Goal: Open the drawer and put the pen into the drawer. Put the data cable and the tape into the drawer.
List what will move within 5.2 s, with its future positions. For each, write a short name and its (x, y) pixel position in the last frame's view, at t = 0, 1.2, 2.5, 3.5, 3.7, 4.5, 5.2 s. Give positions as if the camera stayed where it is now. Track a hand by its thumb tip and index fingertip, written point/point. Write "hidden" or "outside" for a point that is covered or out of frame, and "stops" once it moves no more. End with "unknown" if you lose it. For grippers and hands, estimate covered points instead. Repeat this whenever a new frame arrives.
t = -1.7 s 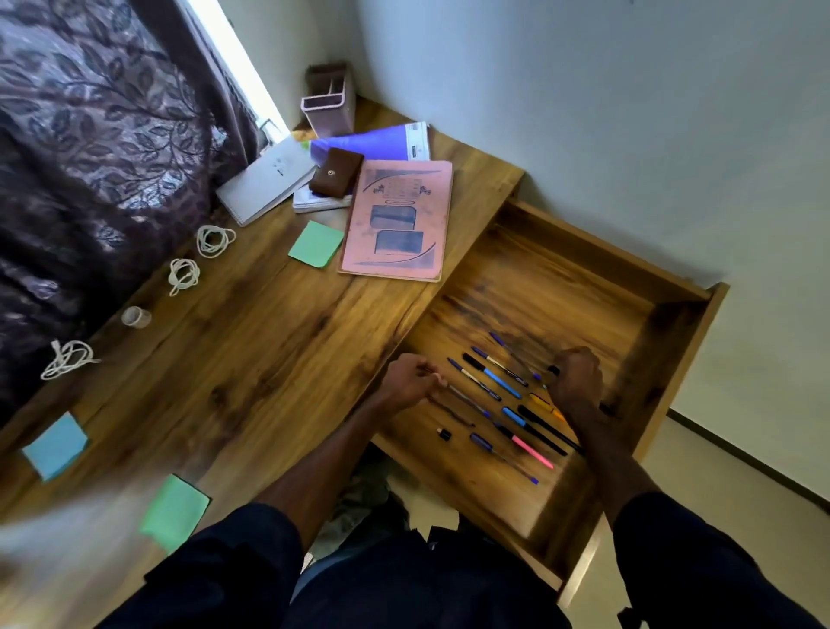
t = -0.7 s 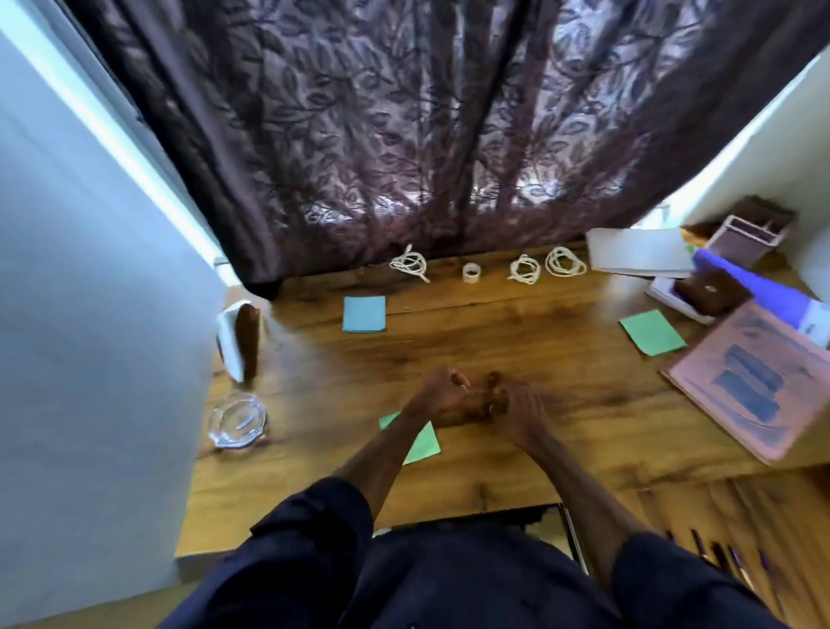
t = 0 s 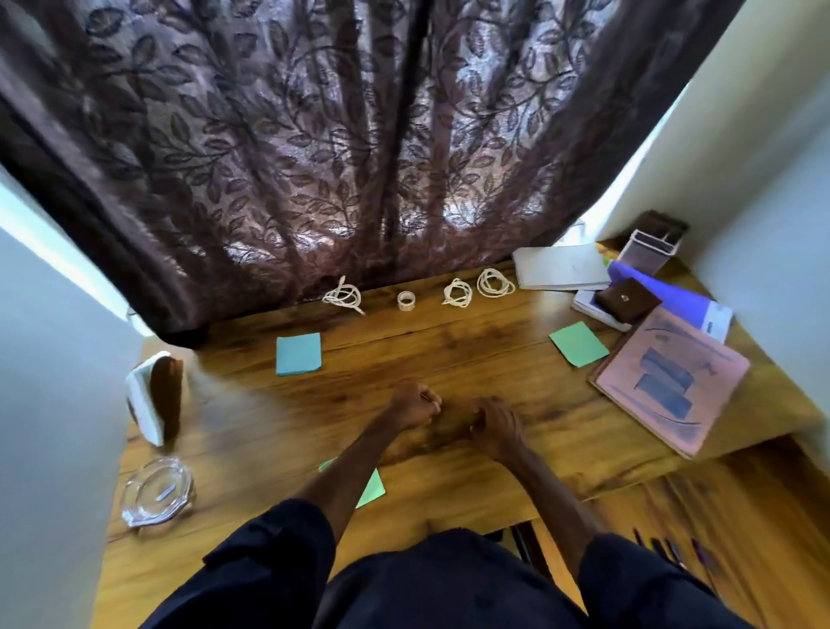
coiled white cable with protruding ends: (344, 297) (348, 297) (564, 432) (691, 490) (699, 492) (724, 487) (721, 486)
small coiled white cable: (456, 293) (457, 305) (614, 454) (788, 535) (772, 505) (775, 466) (770, 469)
left hand: (433, 408)/(437, 409) (352, 315)/(342, 291) (570, 424)/(555, 441) (698, 510)/(716, 506) (715, 504)/(724, 502) (739, 474)/(750, 467) (473, 336)/(480, 327)
right hand: (476, 434)/(481, 419) (457, 316)/(459, 316) (608, 477)/(615, 466) (801, 543)/(798, 538) (788, 512)/(788, 507) (784, 465)/(786, 463) (546, 334)/(545, 334)

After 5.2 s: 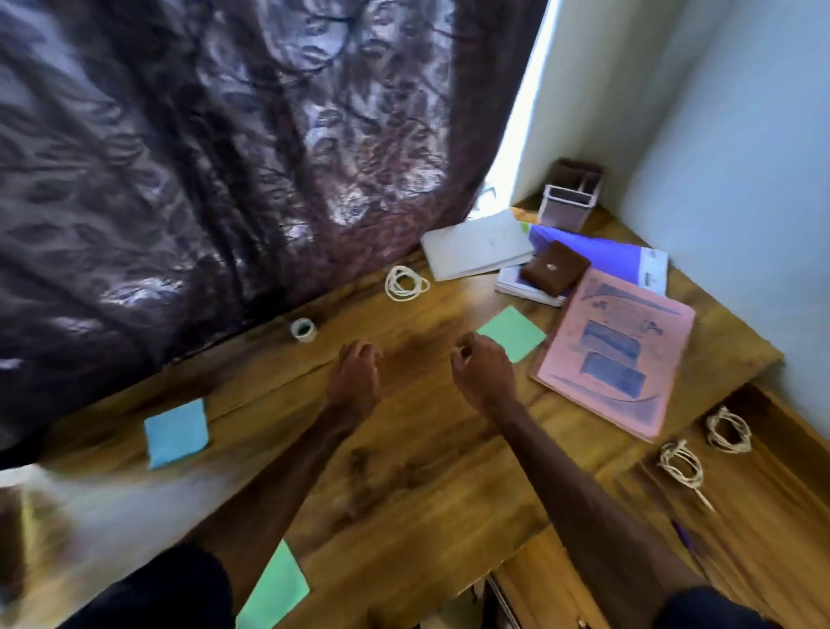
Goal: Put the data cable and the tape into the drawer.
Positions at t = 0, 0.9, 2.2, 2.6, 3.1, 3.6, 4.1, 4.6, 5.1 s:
large coiled white cable: (406, 283) (403, 285) (489, 386) (611, 414) (792, 542) (743, 509) stops
small tape roll: (303, 329) (303, 329) (381, 381) (522, 414) (681, 487) (683, 489) (739, 486) (791, 482) (784, 480)
left hand: (375, 373)/(383, 358) (350, 371)/(350, 353) (386, 393)/(377, 377) (546, 430)/(530, 429) (708, 510)/(689, 511) (699, 505)/(698, 515) (748, 499)/(742, 487) (788, 485)/(798, 489) (793, 498)/(812, 497)
right hand: (457, 352)/(456, 352) (397, 298)/(404, 295) (496, 408)/(496, 392) (623, 452)/(632, 442) (811, 586)/(824, 579) (767, 542)/(771, 533) (790, 556)/(785, 529) (817, 574)/(815, 558) (813, 575)/(804, 559)

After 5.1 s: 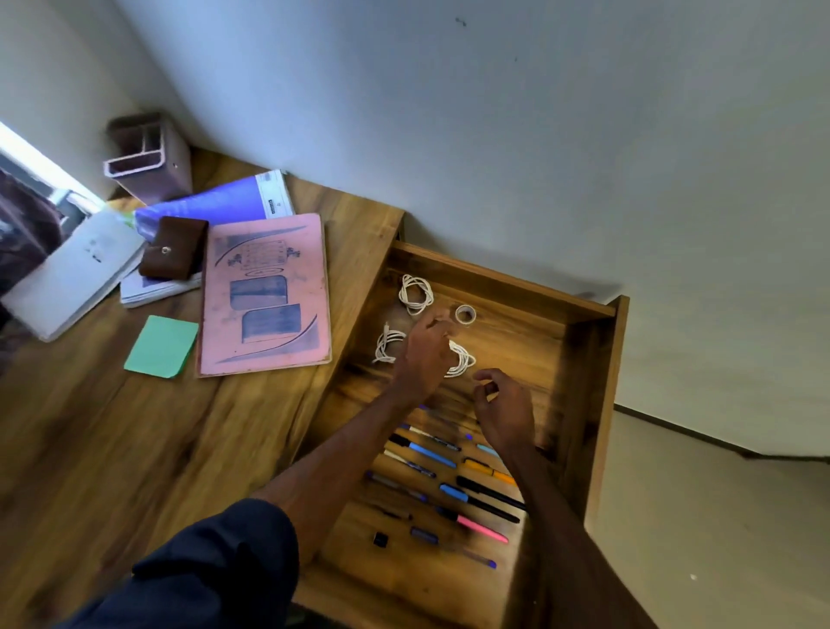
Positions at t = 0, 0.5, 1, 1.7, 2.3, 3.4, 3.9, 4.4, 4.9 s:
brown leather wallet: (174, 249) (174, 249) (174, 249) (170, 249) (159, 265) (494, 398) stops
left hand: (444, 340)/(455, 330) (231, 403)/(244, 388) (39, 499)/(57, 481) (139, 366)/(122, 339) (127, 340)/(116, 334) (342, 400)/(344, 402) (376, 408)/(385, 403) (354, 390)/(364, 383) (175, 326)/(189, 315)
right hand: (480, 387)/(473, 379) (292, 407)/(287, 398) (128, 429)/(132, 415) (160, 267)/(192, 239) (140, 264)/(172, 254) (508, 408)/(517, 410) (492, 409)/(509, 412) (446, 373)/(458, 365) (262, 272)/(262, 257)

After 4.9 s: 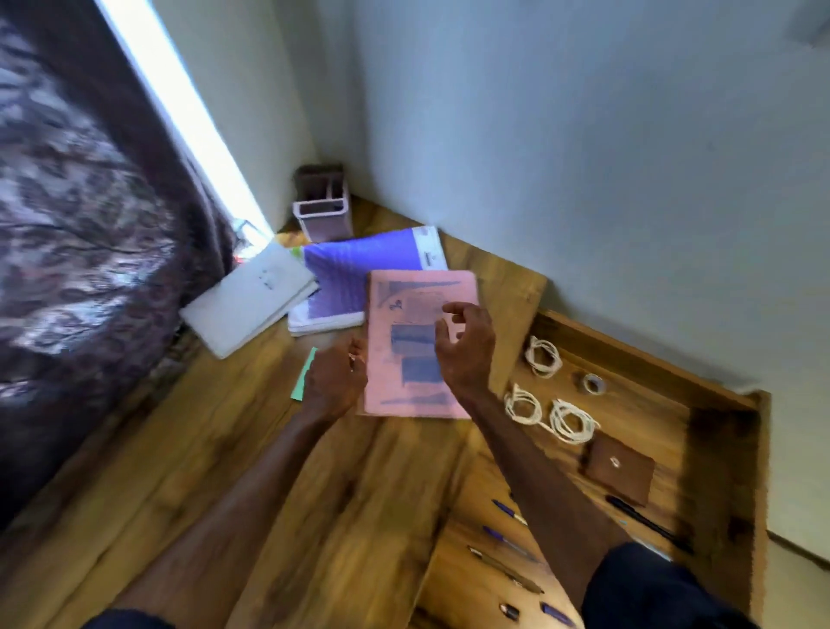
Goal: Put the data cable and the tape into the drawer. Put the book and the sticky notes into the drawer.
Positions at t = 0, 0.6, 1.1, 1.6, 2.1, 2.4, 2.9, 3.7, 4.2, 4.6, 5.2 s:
pinkish compartment pen holder: (323, 204) (320, 201) (322, 197) (376, 301) (523, 356) (583, 368) (678, 407) (674, 421) stops
left hand: (353, 361)/(362, 352) (310, 315)/(310, 302) (279, 284)/(285, 286) (342, 314)/(344, 320) (521, 399)/(497, 382) (599, 410)/(562, 396) (624, 433)/(618, 426) (623, 446)/(617, 439) (598, 485)/(602, 480) (585, 572)/(585, 558) outside/(499, 628)
right hand: (443, 322)/(446, 309) (320, 227)/(329, 207) (347, 226)/(346, 227) (425, 328)/(417, 307) (567, 416)/(551, 406) (659, 423)/(631, 417) (730, 428)/(718, 434) (707, 447)/(701, 443) (659, 484)/(656, 483) (632, 557)/(616, 549) outside

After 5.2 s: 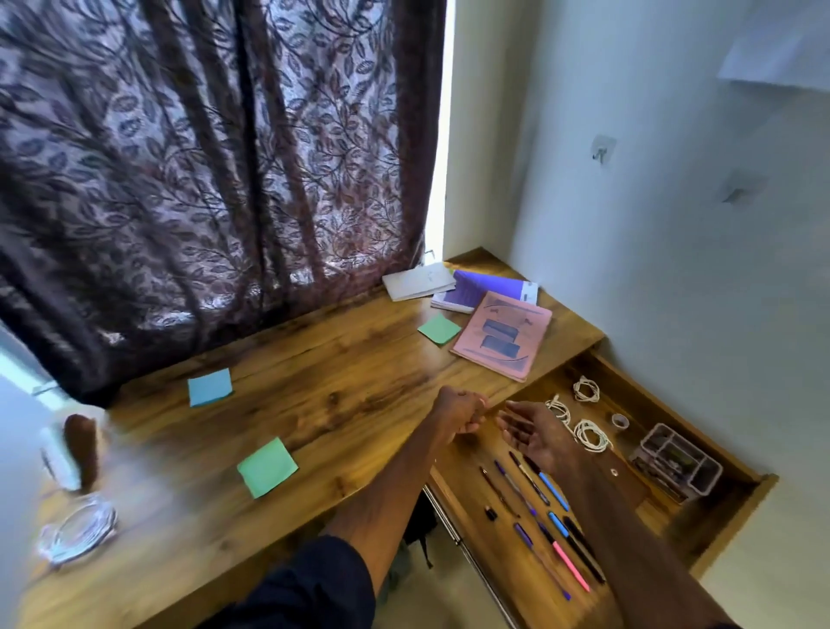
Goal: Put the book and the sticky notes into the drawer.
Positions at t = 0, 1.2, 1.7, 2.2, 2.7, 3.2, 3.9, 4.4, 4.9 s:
wooden desk drawer: (590, 486) (590, 486) (588, 489) (544, 443) (517, 418) (517, 407) (507, 409) stops
left hand: (483, 404)/(486, 403) (737, 563)/(753, 584) (665, 543)/(654, 574) (588, 464)/(579, 504) (506, 389)/(510, 426) (487, 373)/(495, 399) (513, 447)/(509, 460) (422, 512)/(425, 519) (293, 548)/(304, 553)
right hand: (509, 408)/(504, 409) (736, 551)/(733, 559) (720, 504)/(688, 510) (639, 432)/(615, 452) (565, 366)/(551, 403) (550, 352)/(531, 382) (568, 406)/(546, 420) (483, 467)/(465, 481) (381, 498)/(368, 512)

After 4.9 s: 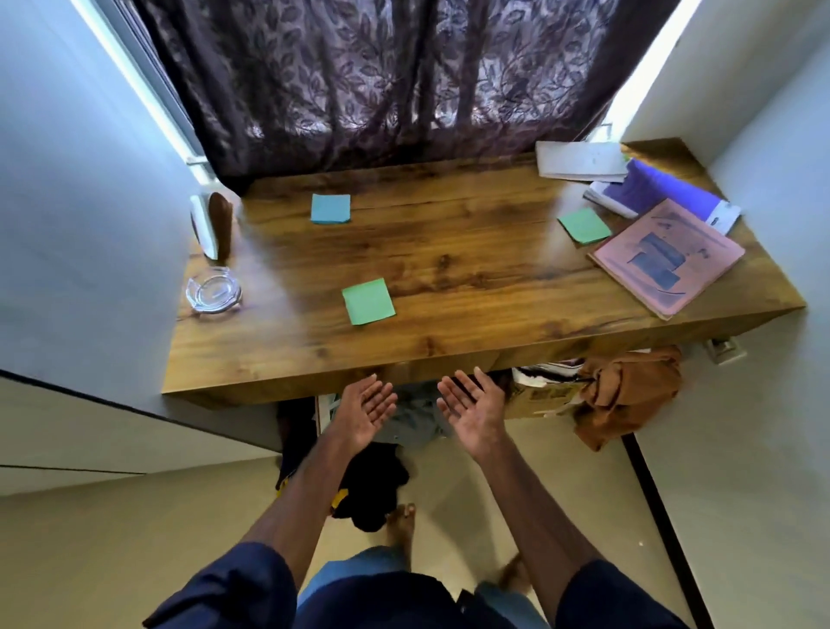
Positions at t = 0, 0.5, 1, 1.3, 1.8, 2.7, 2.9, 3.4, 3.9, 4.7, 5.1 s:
wooden desk drawer: (331, 381) (336, 385) (347, 391) (356, 403) (355, 399) (354, 437) (356, 450) (369, 503) (364, 509) (344, 516) (344, 516)
left hand: (379, 379)/(385, 386) (307, 397)/(335, 396) (301, 398)/(328, 392) (304, 422)/(333, 416) (366, 407)/(363, 394) (377, 497)/(372, 508) (386, 533)/(378, 546) outside outside (664, 585)/(670, 582) (731, 557)/(739, 556)
right hand: (471, 372)/(453, 378) (441, 364)/(421, 380) (449, 378)/(422, 384) (452, 402)/(427, 410) (385, 398)/(396, 384) (400, 480)/(411, 487) (409, 514)/(420, 515) outside outside (717, 589)/(716, 600) (800, 545)/(781, 540)

